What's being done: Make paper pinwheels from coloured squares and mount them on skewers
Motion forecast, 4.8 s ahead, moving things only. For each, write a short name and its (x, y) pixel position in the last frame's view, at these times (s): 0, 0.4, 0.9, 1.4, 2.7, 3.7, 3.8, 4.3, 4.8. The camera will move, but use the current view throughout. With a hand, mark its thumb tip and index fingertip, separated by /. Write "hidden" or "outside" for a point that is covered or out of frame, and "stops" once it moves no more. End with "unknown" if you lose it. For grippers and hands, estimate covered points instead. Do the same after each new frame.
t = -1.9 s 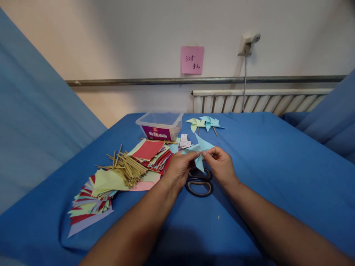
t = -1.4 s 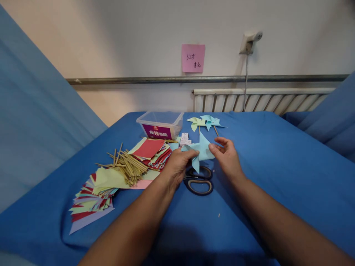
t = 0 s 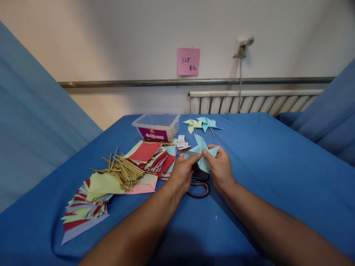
light blue paper pinwheel: (201, 152) (194, 149) (190, 147) (193, 149) (196, 151) (201, 154) (201, 154) (184, 144) (173, 140)
left hand: (203, 154)/(200, 151) (193, 149)/(191, 145) (189, 147)/(188, 144) (194, 151)/(193, 148) (199, 155)/(197, 152) (202, 159)/(199, 158) (203, 159)/(199, 159) (185, 146)/(181, 148) (174, 142)/(167, 143)
right hand: (203, 150)/(208, 147) (206, 149)/(208, 142) (198, 159)/(197, 150) (199, 155)/(201, 158) (200, 154)/(203, 159) (201, 152)/(207, 149) (201, 152)/(207, 149) (205, 149)/(207, 148) (197, 158)/(197, 158)

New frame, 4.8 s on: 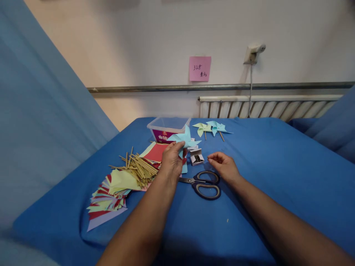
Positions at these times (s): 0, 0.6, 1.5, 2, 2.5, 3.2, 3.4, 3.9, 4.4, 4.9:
light blue paper pinwheel: (186, 140) (189, 143) (192, 144) (192, 144) (193, 144) (193, 144) (193, 144) (194, 145) (198, 147) (200, 148)
left hand: (187, 142)/(181, 143) (190, 145)/(185, 146) (192, 146)/(189, 146) (193, 146)/(189, 145) (194, 147)/(191, 146) (195, 147)/(191, 146) (194, 146)/(190, 146) (196, 147)/(192, 147) (200, 148)/(195, 148) (202, 149)/(197, 151)
right hand: (208, 159)/(208, 159) (198, 158)/(195, 158) (202, 159)/(198, 158) (200, 159)/(196, 158) (199, 159)/(195, 157) (198, 159)/(194, 157) (197, 157)/(195, 159) (213, 156)/(214, 158) (218, 161)/(216, 161) (216, 162)/(212, 162)

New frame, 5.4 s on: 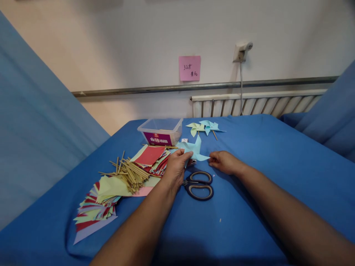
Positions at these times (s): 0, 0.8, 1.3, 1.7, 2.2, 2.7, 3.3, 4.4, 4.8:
light blue paper pinwheel: (194, 151) (194, 150) (200, 151) (200, 151) (200, 151) (201, 151) stops
small metal pin: hidden (210, 153) (203, 156) (204, 156) (204, 156) (203, 157) hidden hidden hidden
left hand: (195, 152)/(190, 155) (195, 152)/(190, 154) (202, 156)/(199, 159) (203, 157)/(200, 158) (203, 157)/(200, 157) (203, 157)/(201, 159) (203, 158)/(202, 158) (204, 157)/(200, 160) (205, 158)/(202, 159)
right hand: (211, 165)/(211, 165) (210, 154)/(210, 155) (205, 157)/(204, 157) (205, 157)/(205, 157) (205, 158)/(205, 158) (205, 157)/(205, 158) (205, 156)/(206, 158) (203, 156)/(203, 154) (204, 156)/(204, 153)

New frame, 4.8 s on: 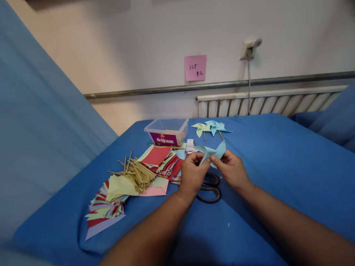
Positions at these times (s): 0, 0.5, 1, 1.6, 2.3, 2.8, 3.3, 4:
light blue paper pinwheel: (210, 152) (210, 155) (195, 147) (164, 136) (164, 134) (172, 136) (172, 135) (180, 139)
wooden skewer: hidden hidden hidden hidden hidden hidden (180, 159) (204, 150)
left hand: (212, 159)/(209, 160) (212, 158)/(208, 161) (194, 148)/(192, 150) (163, 138)/(162, 141) (161, 139)/(160, 143) (170, 140)/(167, 144) (168, 140)/(166, 144) (180, 142)/(177, 143)
right hand: (211, 156)/(211, 153) (210, 159)/(209, 153) (214, 156)/(213, 157) (184, 152)/(182, 150) unknown

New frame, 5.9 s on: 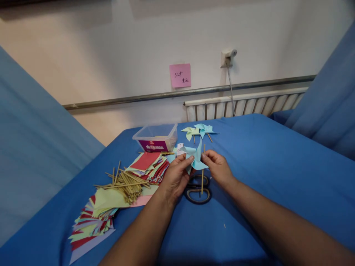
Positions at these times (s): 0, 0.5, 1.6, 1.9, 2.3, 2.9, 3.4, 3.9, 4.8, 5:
light blue paper pinwheel: (195, 158) (197, 159) (200, 160) (203, 159) (197, 159) (192, 155) (188, 152) (189, 154) stops
wooden skewer: (203, 169) (209, 176) (210, 178) (210, 177) (209, 174) (209, 174) (203, 182) (202, 181) (199, 183) (199, 183)
left hand: (196, 157)/(194, 155) (197, 158)/(187, 155) (197, 160)/(190, 157) (199, 165)/(200, 159) (196, 166)/(198, 159) (193, 161)/(192, 162) (190, 158)/(188, 161) (192, 158)/(188, 160) stops
right hand: (200, 155)/(201, 161) (199, 157)/(198, 158) (195, 159)/(198, 163) (197, 161)/(200, 162) (197, 156)/(201, 163) (197, 156)/(199, 163) (191, 162)/(195, 169) (194, 161)/(194, 167) (193, 164)/(195, 167) (193, 164)/(195, 167)

